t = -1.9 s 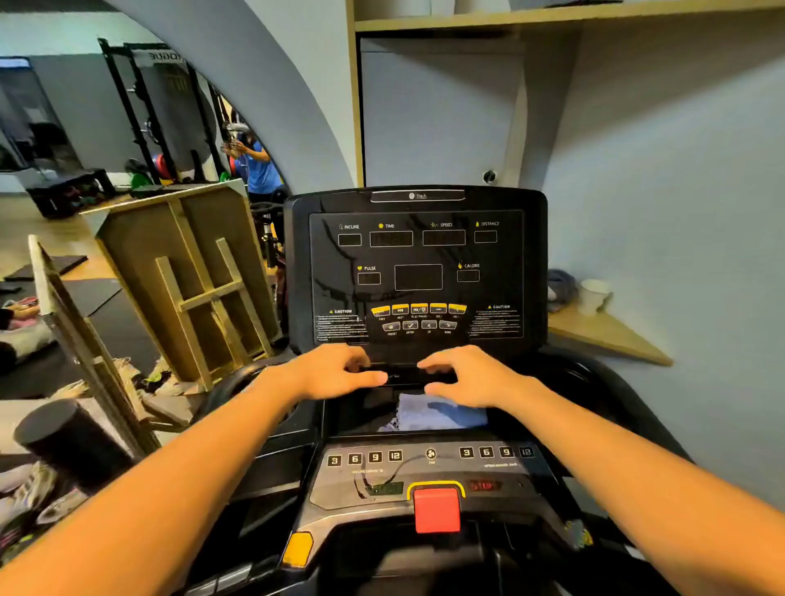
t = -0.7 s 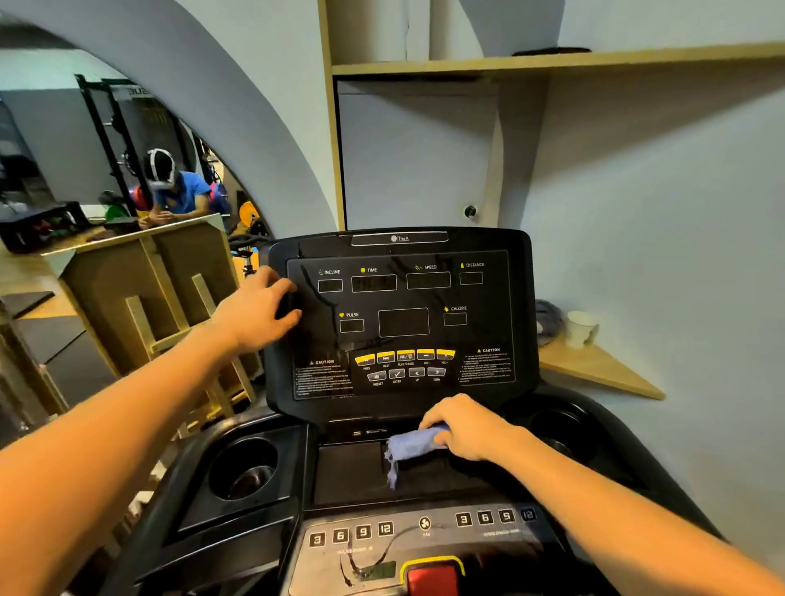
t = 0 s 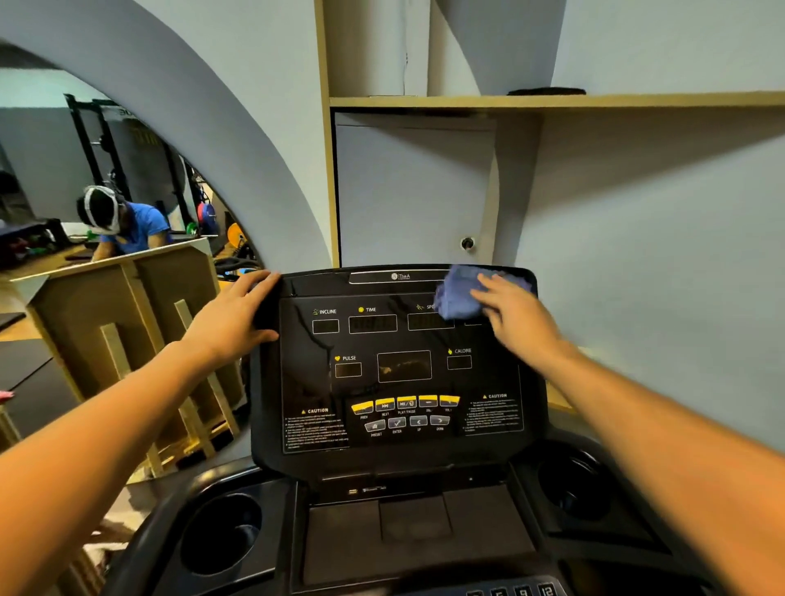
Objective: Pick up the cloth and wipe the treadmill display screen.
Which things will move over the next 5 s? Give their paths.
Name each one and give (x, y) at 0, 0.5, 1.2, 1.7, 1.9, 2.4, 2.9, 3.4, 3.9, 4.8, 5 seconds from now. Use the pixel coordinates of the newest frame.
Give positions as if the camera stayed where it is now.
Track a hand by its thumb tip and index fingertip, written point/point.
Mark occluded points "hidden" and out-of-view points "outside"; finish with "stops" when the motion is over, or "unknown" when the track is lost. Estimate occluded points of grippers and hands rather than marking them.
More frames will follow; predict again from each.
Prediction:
blue cloth: (476, 292) (479, 295) (418, 334) (505, 317) (484, 283) (426, 308) (494, 363) (447, 275) (394, 354) (508, 291) (447, 262)
left hand: (273, 339)/(274, 269) (272, 340)/(271, 269) (273, 338)/(273, 268) (277, 345)/(272, 270) (282, 345)/(270, 276) (290, 377)/(264, 309) stops
right hand: (490, 313)/(476, 287) (466, 315)/(471, 281) (409, 370)/(407, 339) (489, 339)/(490, 308) (462, 297)/(467, 271) (407, 336)/(406, 307) (490, 389)/(480, 360) (424, 286)/(427, 261) (386, 381)/(374, 360) (488, 297)/(487, 272) (421, 271)/(420, 249)

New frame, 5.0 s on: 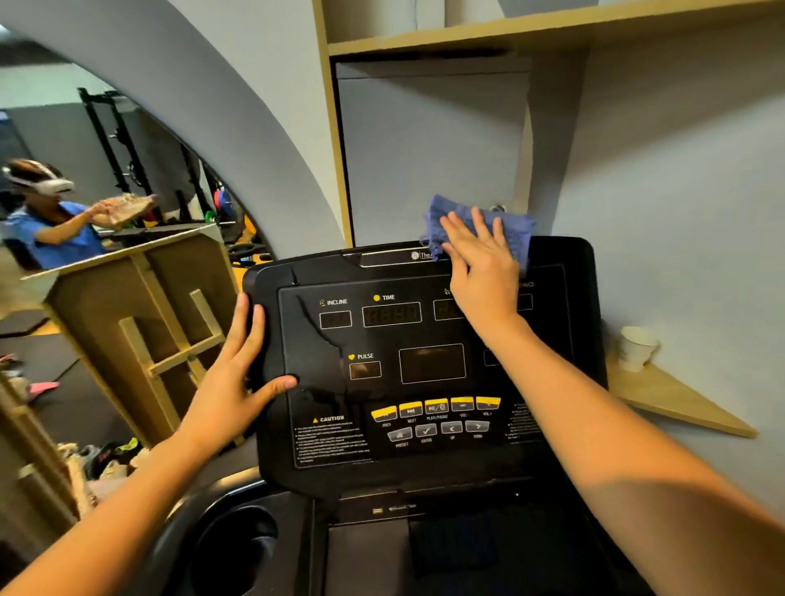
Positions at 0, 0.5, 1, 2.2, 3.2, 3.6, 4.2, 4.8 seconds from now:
blue cloth: (480, 235) (335, 279) (325, 332) (358, 462) (493, 449) (522, 447) (560, 429) (538, 262)
left hand: (291, 384)/(262, 305) (287, 383)/(259, 305) (285, 384)/(258, 306) (274, 399)/(260, 308) stops
right hand: (446, 247)/(444, 220) (316, 298)/(304, 271) (306, 357)/(294, 330) (349, 504)/(327, 475) (493, 479)/(465, 456) (522, 476)/(497, 451) (562, 441)/(532, 417) (530, 277)/(513, 249)

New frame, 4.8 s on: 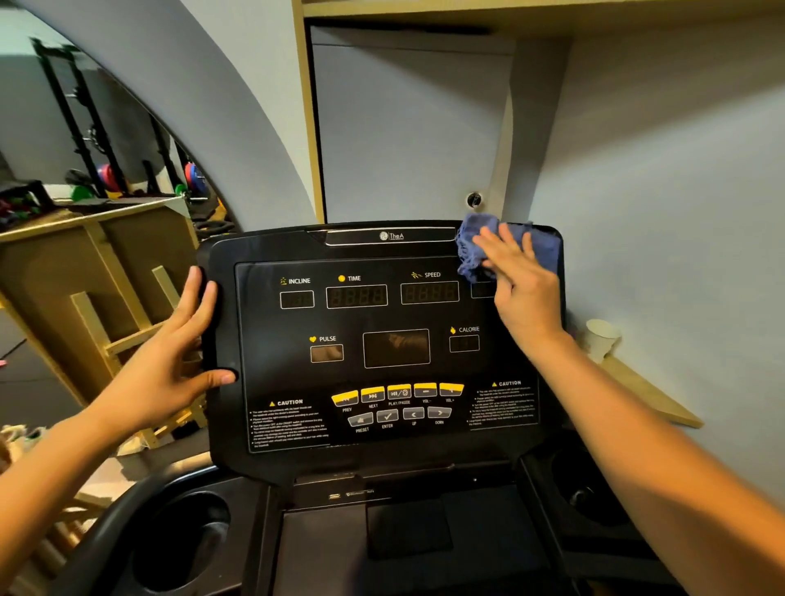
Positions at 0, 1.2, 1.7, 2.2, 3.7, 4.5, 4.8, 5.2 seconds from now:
blue cloth: (509, 249) (254, 346) (294, 453) (335, 444) (318, 445) (487, 427) (530, 401) (541, 285)
left hand: (229, 381)/(217, 284) (186, 390)/(189, 319) (219, 393)/(196, 316) (218, 429)/(198, 344) (218, 430)/(201, 347) (217, 433)/(204, 346) (221, 433)/(205, 347) (224, 431)/(203, 347)
right hand: (501, 264)/(486, 235) (239, 379)/(214, 363) (300, 499)/(263, 486) (347, 481)/(317, 468) (327, 483)/(293, 457) (496, 457)/(467, 428) (535, 417)/(513, 383) (535, 298)/(532, 269)

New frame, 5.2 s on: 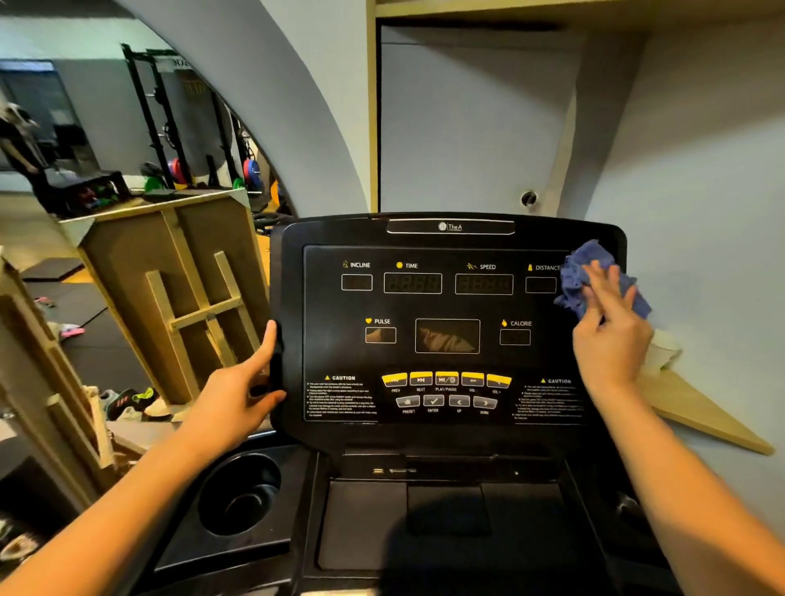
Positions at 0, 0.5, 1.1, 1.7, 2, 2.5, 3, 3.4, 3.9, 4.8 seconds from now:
blue cloth: (600, 284) (491, 225) (313, 241) (309, 393) (331, 426) (412, 422) (557, 426) (591, 418) (605, 270) (379, 255)
left hand: (284, 397)/(272, 318) (284, 394)/(268, 314) (255, 378)/(265, 313) (230, 348)/(268, 350) (258, 357)/(271, 347) (293, 401)/(266, 336) (292, 402)/(265, 329) (291, 406)/(266, 330) (293, 406)/(268, 330) (292, 400)/(261, 328)
right hand: (592, 296)/(591, 267) (464, 230)/(468, 203) (294, 260)/(280, 233) (290, 418)/(268, 397) (327, 455)/(299, 441) (411, 451)/(383, 436) (571, 447)/(538, 422) (597, 434)/(576, 401) (602, 288)/(591, 256) (361, 280)/(346, 255)

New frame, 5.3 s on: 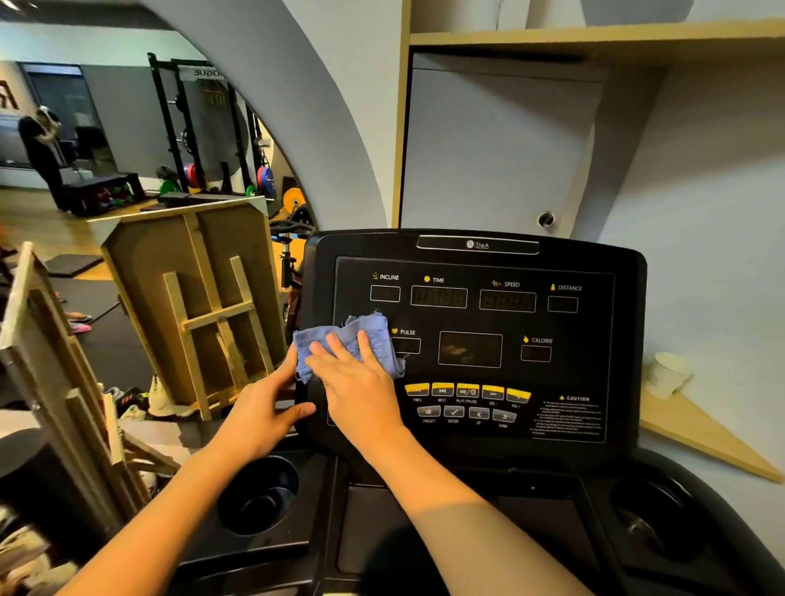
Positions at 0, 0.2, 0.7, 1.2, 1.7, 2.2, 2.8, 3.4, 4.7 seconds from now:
blue cloth: (347, 348) (348, 379) (373, 425) (478, 437) (563, 444) (610, 422) (617, 278) (416, 250) (406, 327)
left hand: (312, 409)/(299, 340) (308, 410)/(296, 339) (307, 415)/(295, 337) (308, 413)/(300, 335) (308, 416)/(299, 338) (310, 417)/(301, 336) (310, 414)/(299, 336) (311, 414)/(300, 334) (326, 411)/(319, 340)
right hand: (329, 379)/(313, 353) (331, 415)/(313, 391) (368, 465)/(346, 441) (481, 484)/(458, 452) (577, 475)/(544, 445) (620, 437)/(591, 408) (597, 293)/(591, 263) (392, 269)/(381, 241) (422, 355)/(388, 329)

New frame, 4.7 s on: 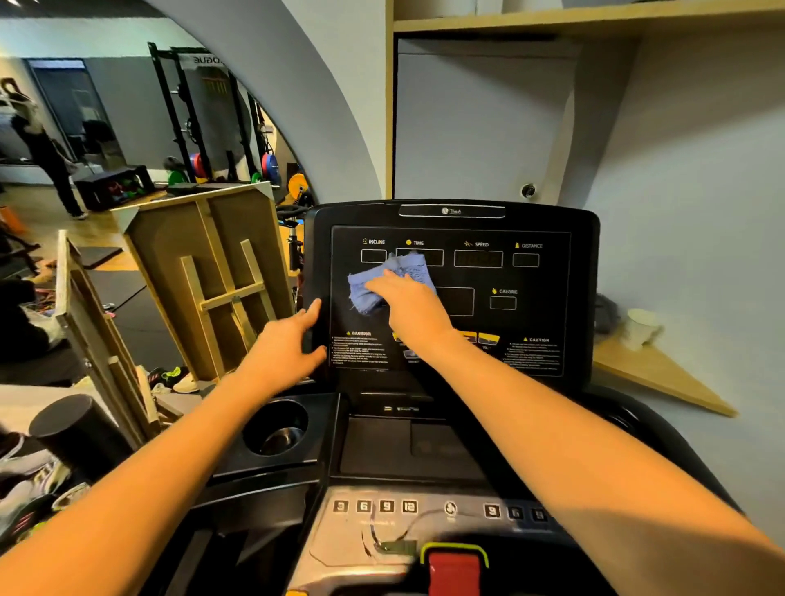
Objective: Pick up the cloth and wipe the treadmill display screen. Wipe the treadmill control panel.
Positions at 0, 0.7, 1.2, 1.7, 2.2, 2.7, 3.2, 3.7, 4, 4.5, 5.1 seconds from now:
blue cloth: (390, 281) (499, 392) (578, 535) (563, 537) (446, 507) (389, 527) (540, 574) (569, 533) (451, 512) (338, 572) (507, 578)
left hand: (326, 349)/(318, 294) (349, 477)/(346, 411) outside/(340, 463) outside/(340, 465) outside/(328, 469) outside/(304, 513) outside/(299, 559) outside/(303, 564) outside/(304, 565) outside outside/(294, 559)
right hand: (403, 304)/(375, 284) (531, 399)/(508, 373) outside/(557, 530) (543, 569)/(538, 519) (408, 530)/(418, 478) (382, 583)/(366, 530) outside/(517, 566) (544, 570)/(542, 500) (429, 541)/(420, 477) outside/(313, 571) outside/(479, 571)

